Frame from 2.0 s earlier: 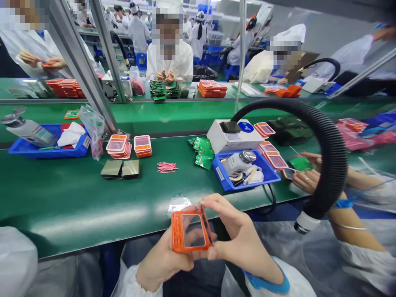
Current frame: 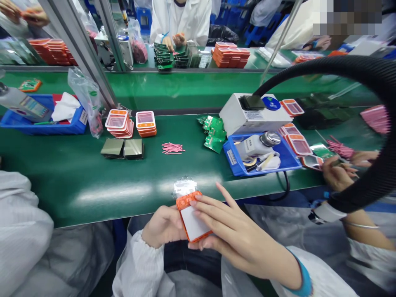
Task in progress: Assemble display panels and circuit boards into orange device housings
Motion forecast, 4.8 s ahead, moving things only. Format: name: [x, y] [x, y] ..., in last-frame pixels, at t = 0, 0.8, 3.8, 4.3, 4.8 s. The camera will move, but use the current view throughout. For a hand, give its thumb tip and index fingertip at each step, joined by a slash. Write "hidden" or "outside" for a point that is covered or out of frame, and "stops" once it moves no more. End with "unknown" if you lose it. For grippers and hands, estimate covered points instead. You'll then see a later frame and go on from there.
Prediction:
orange device housing: [193, 217] [183, 206] hidden [249, 218] [211, 216]
white-backed LCD panel: [195, 223] [184, 210] hidden [250, 222] [211, 221]
pink connector strip: hidden hidden hidden [277, 200] [228, 201]
left hand: [181, 228]/[203, 218] [186, 214]/[198, 201] unknown
right hand: [205, 241]/[192, 215] [196, 205]/[186, 199] [231, 204]/[223, 203] [293, 205]/[285, 205] [255, 202]/[242, 205]

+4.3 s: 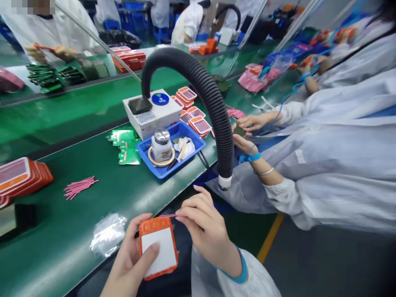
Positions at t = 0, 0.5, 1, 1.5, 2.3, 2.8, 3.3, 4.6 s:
orange device housing: [158, 246] [114, 277] outside outside [103, 291] hidden hidden [110, 283]
white-backed LCD panel: [159, 251] [114, 285] outside outside outside hidden hidden [109, 291]
pink connector strip: [167, 216] [104, 262] [89, 287] [93, 287] hidden hidden hidden hidden
left hand: [161, 237]/[150, 214] [106, 276]/[111, 234] outside/[104, 254] [99, 294]/[109, 253] [98, 282]/[106, 245] unknown
right hand: [181, 212]/[175, 217] [132, 245]/[121, 256] [114, 283]/[104, 287] [115, 283]/[108, 286] [101, 289]/[109, 279] [120, 257]/[121, 257] [128, 266]/[123, 258] [124, 276]/[119, 282]

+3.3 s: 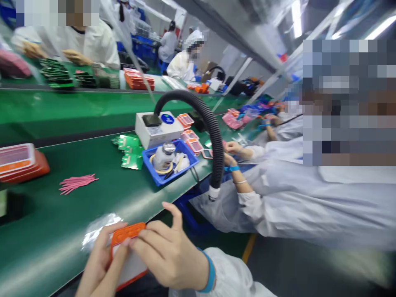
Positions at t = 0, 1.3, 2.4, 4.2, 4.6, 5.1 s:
orange device housing: hidden [121, 265] [105, 243] [17, 276] outside outside
white-backed LCD panel: hidden [120, 273] [106, 245] [18, 294] outside hidden
green circuit board: hidden hidden hidden [42, 236] outside outside
right hand: [144, 246]/[135, 243] [136, 259]/[132, 264] [157, 217]/[157, 218] [73, 234]/[71, 191] [42, 251]/outside [17, 278]/outside

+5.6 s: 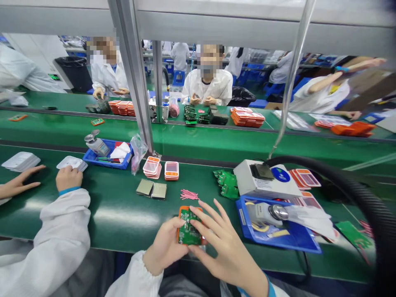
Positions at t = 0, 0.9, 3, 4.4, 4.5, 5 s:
orange device housing: [189, 226] [192, 234] [201, 246] [194, 217] [204, 176] [174, 133]
white-backed LCD panel: hidden hidden [208, 247] [209, 227] [235, 191] hidden
green circuit board: [190, 227] [192, 235] hidden hidden hidden [174, 133]
left hand: [188, 222]/[198, 218] [194, 239]/[196, 221] unknown
right hand: [195, 242]/[189, 223] [194, 249]/[191, 227] [220, 242]/[192, 238] [223, 216]/[200, 214] [251, 196]/[229, 186] [183, 143]/[186, 141]

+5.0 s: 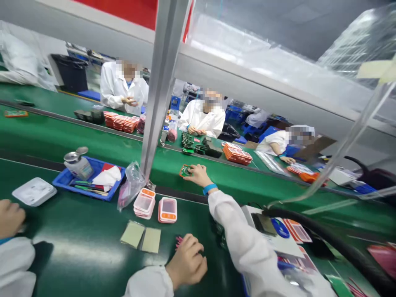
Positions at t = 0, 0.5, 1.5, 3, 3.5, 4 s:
orange device housing: [186, 172] [184, 170] [171, 200] stops
green circuit board: [186, 171] [184, 169] [171, 198] stops
left hand: [203, 256]/[202, 265] [200, 248]/[197, 257] [199, 275]/[193, 294] outside unknown
right hand: [184, 175]/[187, 172] [183, 168]/[184, 166] [203, 249]/[198, 244] unknown

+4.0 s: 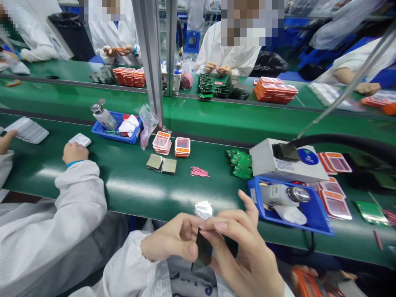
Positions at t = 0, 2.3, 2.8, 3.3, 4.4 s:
gray-green LCD panel: [205, 249] [198, 250] [198, 248] hidden [169, 199]
clear protective film: hidden [225, 269] hidden hidden [207, 212]
left hand: [199, 253]/[224, 248] [178, 220]/[232, 251] [179, 211]/[236, 247] unknown
right hand: [216, 225]/[211, 230] [246, 234]/[268, 237] [274, 228]/[284, 241] [279, 226]/[308, 230] [216, 207]/[220, 209]

